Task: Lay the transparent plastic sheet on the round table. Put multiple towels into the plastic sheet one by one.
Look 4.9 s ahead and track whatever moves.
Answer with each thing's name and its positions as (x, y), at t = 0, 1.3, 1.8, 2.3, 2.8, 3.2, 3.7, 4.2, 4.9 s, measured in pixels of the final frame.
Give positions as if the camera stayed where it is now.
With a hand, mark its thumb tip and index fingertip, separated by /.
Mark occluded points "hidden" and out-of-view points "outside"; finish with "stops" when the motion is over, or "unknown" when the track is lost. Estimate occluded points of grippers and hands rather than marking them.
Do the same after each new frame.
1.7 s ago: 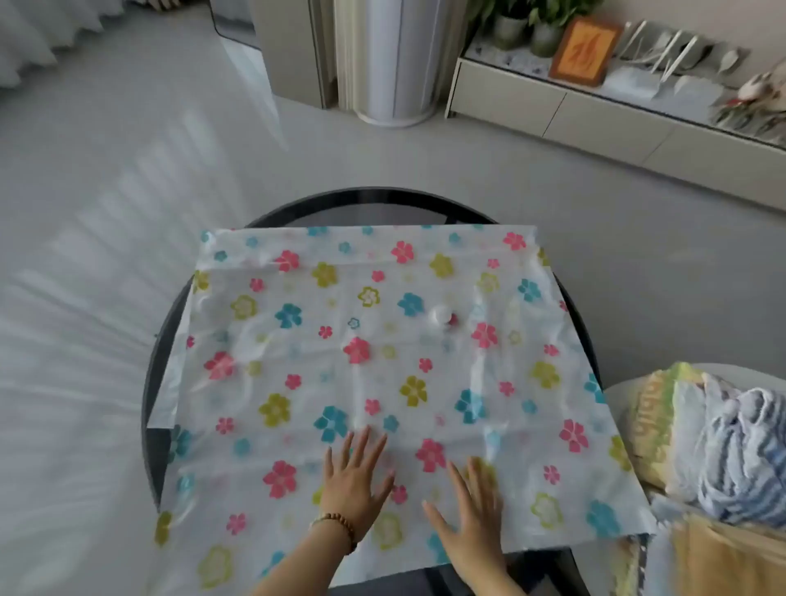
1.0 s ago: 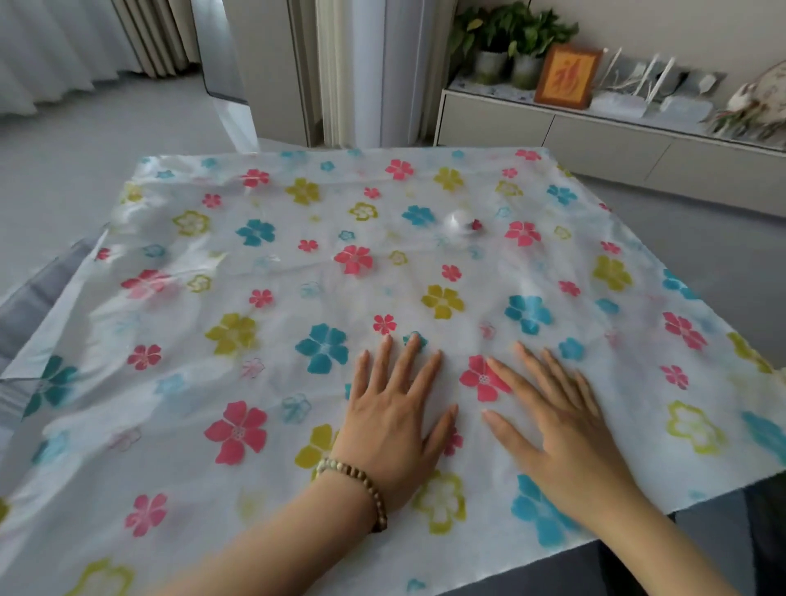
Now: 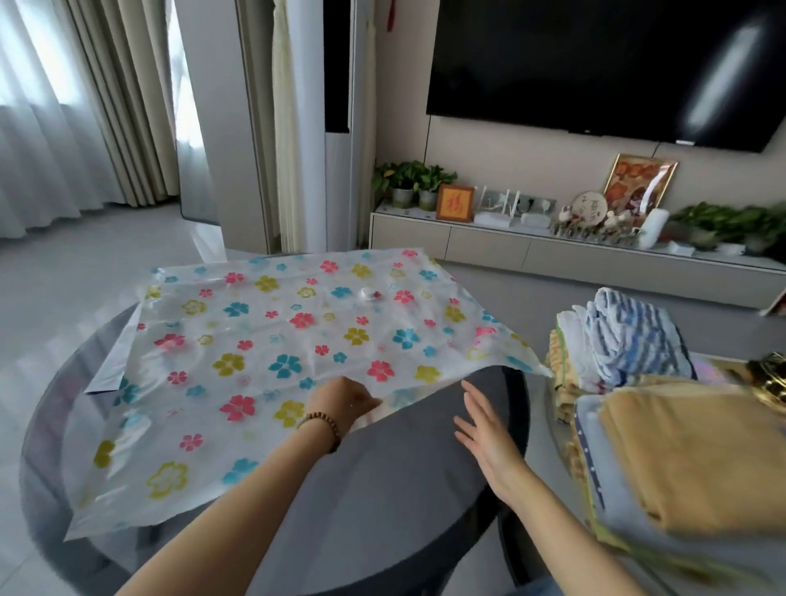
flower-printed transparent plastic bag: (295, 350) (288, 387) (285, 394) (292, 408) (357, 395) (398, 392) (402, 390) (372, 405) (317, 434)
orange-brown towel: (700, 457) (700, 457) (700, 457) (700, 457) (700, 457) (681, 454) (678, 446) (546, 424) (426, 402)
left hand: (379, 397)/(367, 408) (437, 386)/(442, 379) (439, 385)/(457, 396) (392, 289)/(411, 314) (468, 295)/(489, 319) (504, 320)/(516, 343) (501, 325)/(512, 348) (450, 286)/(464, 299) (408, 276)/(426, 287)
right hand: (462, 394)/(459, 378) (444, 352)/(446, 337) (444, 368)/(448, 346) (458, 379)/(454, 400) (584, 408)/(576, 386) (737, 449)/outside (753, 440)/(755, 434) (614, 404)/(594, 359) (427, 487)/(417, 452)

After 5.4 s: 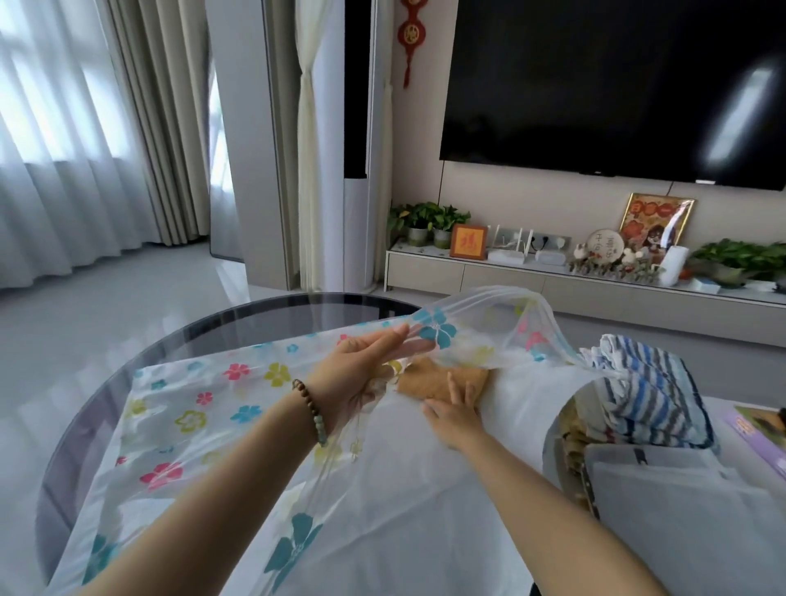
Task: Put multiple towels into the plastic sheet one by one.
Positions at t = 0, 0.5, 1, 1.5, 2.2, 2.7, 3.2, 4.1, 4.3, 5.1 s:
flower-printed transparent plastic bag: (332, 449) (348, 466) (383, 474) (386, 476) (328, 479) (319, 474) (326, 442) (387, 446) (382, 447) (304, 449)
orange-brown towel: (442, 380) (424, 336) stops
light grey towel: (688, 522) (688, 522) (703, 543) (693, 490) (437, 467) (428, 440) (413, 386) (430, 397) stops
yellow-green checked towel: outside outside outside outside outside outside outside (680, 539) (682, 540) (393, 466)
left hand: (407, 328)/(430, 338) (453, 355)/(471, 365) (472, 378)/(485, 391) (461, 376)/(473, 383) (412, 340)/(433, 352) (404, 337)/(429, 351) (394, 337)/(421, 352) (467, 392)/(477, 399) (458, 386)/(470, 394) (345, 278)/(375, 280)
right hand: (422, 407)/(419, 402) (612, 489)/(579, 458) outside/(651, 510) (683, 500)/(671, 488) (472, 418)/(461, 428) (412, 510)/(406, 467) (375, 413)/(378, 393) (713, 528)/(728, 525) (702, 521)/(725, 532) (395, 416)/(392, 405)

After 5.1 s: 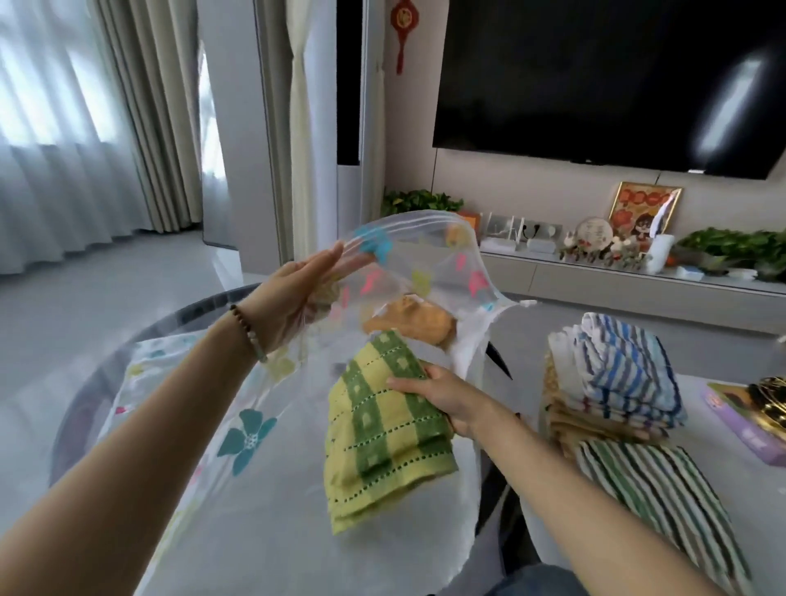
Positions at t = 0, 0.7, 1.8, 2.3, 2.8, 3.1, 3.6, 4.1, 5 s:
flower-printed transparent plastic bag: (301, 406) (284, 362) (349, 396) (375, 408) (343, 419) (323, 426) (307, 377) (305, 338) (367, 381)
yellow-green checked towel: (383, 424) (338, 352) stops
green-striped towel: (669, 504) (669, 504) (669, 504) (658, 505) (659, 498) (577, 446) (359, 376) (354, 353) (369, 373)
left hand: (338, 249)/(367, 254) (314, 221)/(349, 229) (430, 298)/(449, 304) (460, 337)/(473, 340) (428, 360)/(402, 355) (415, 363)/(397, 357) (344, 224)/(349, 211) (322, 204)/(342, 197) (443, 261)/(455, 258)
right hand: (385, 382)/(383, 374) (327, 421)/(328, 388) (628, 433)/(626, 417) (661, 486)/(690, 495) (650, 462)/(673, 450) (584, 413)/(577, 389) (372, 350)/(378, 349) (343, 401)/(338, 382) (606, 451)/(602, 431)

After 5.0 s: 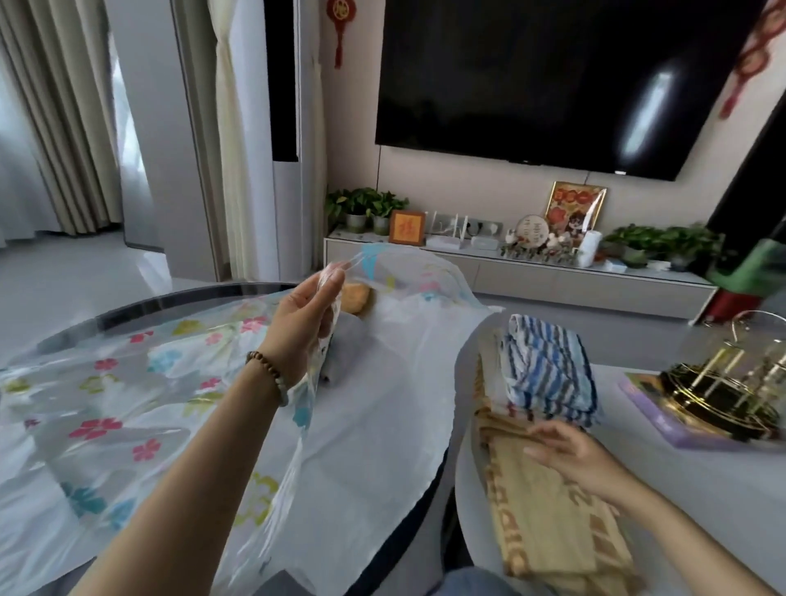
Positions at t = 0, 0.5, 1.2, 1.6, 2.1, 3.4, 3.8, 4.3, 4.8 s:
flower-printed transparent plastic bag: (252, 418) (284, 438) (274, 431) (219, 436) (187, 421) (256, 468) (232, 454) (206, 422) (225, 425)
beige lettered towel: (553, 510) (557, 511) (570, 483) (375, 421) (342, 364) (338, 398) stops
beige lettered towel: (589, 584) (589, 584) (589, 584) (589, 584) (589, 584) (553, 532) (495, 480) (346, 346) (371, 355)
left hand: (341, 273)/(358, 269) (369, 302)/(380, 297) (334, 297)/(345, 290) (246, 266)/(275, 257) (233, 274)/(265, 263) (349, 333)/(366, 325) (319, 312)/(336, 302) (266, 258)/(293, 248) (301, 290)/(322, 275)
right hand: (527, 459)/(524, 437) (555, 495)/(594, 480) (583, 452)/(571, 436) (406, 383)/(391, 376) (344, 371)/(344, 370) (550, 507)/(572, 508) (510, 447)/(483, 439) (378, 314)/(370, 322) (403, 372)/(398, 369)

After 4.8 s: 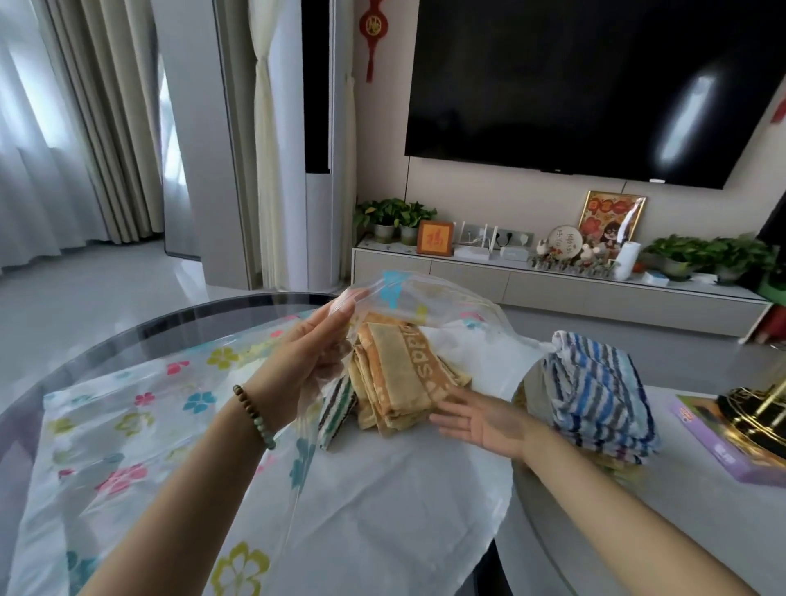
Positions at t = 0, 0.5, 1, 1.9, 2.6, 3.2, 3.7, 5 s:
flower-printed transparent plastic bag: (276, 442) (334, 439) (330, 439) (274, 469) (236, 454) (276, 450) (306, 445) (242, 438)
blue-striped towel: (599, 393) (596, 388) (590, 388) (348, 417) (334, 407) stops
white towel with red and blue stripes: (547, 412) (547, 412) (547, 412) (547, 412) (547, 412) (547, 412) (577, 402) (316, 457)
left hand: (353, 306)/(372, 290) (376, 300)/(390, 291) (364, 303)/(379, 298) (306, 289)/(333, 282) (300, 296)/(329, 285) (335, 317)/(352, 315) (338, 305)/(355, 298) (215, 267)/(236, 257)
right hand: (445, 390)/(437, 385) (623, 380)/(654, 386) (601, 387)/(627, 404) (355, 395)/(363, 373) (318, 453)/(313, 425) (430, 420)/(420, 412) (596, 396)/(635, 409) (320, 393)/(318, 380)

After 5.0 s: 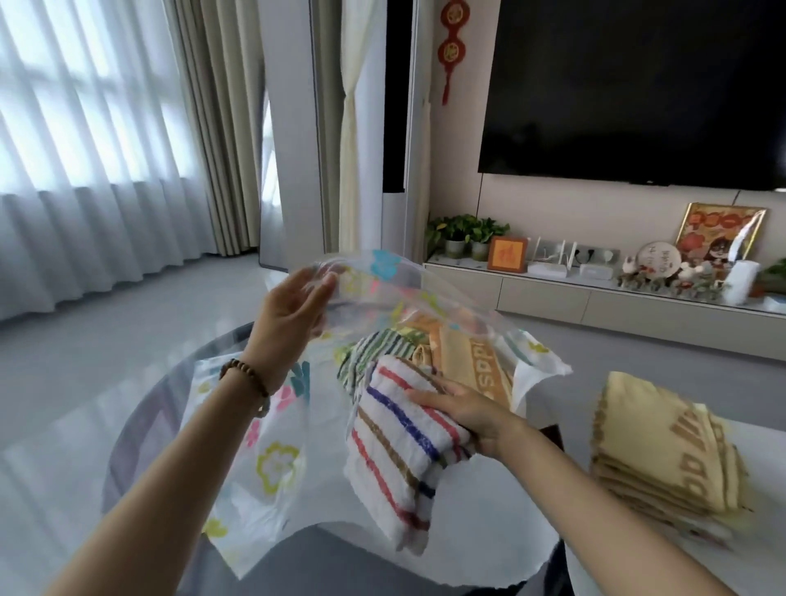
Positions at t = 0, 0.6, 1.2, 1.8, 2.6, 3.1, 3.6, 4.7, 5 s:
flower-printed transparent plastic bag: (344, 418) (318, 383) (344, 398) (399, 424) (410, 416) (373, 429) (326, 418) (378, 420) (407, 424)
white towel with red and blue stripes: (403, 442) (323, 386) (346, 381) (346, 381) (346, 381) (346, 381) (346, 381) hidden hidden
beige lettered towel: (663, 440) (663, 440) (663, 440) (663, 440) (695, 416) (511, 427) (327, 422) (322, 411) (322, 411)
left hand: (330, 277)/(345, 270) (316, 262)/(339, 259) (371, 284)/(380, 298) (466, 313)/(458, 337) (458, 310)/(455, 326) (356, 283)/(373, 315) (306, 276)/(324, 296) (458, 298)/(459, 320) (509, 313)/(516, 325)
right hand: (403, 391)/(400, 379) (327, 406)/(327, 383) (376, 415)/(367, 393) (713, 440)/(748, 431) (684, 396)/(696, 400) (508, 404)/(502, 379) (335, 429)/(340, 385) (585, 410)/(579, 401) (680, 436)/(716, 420)

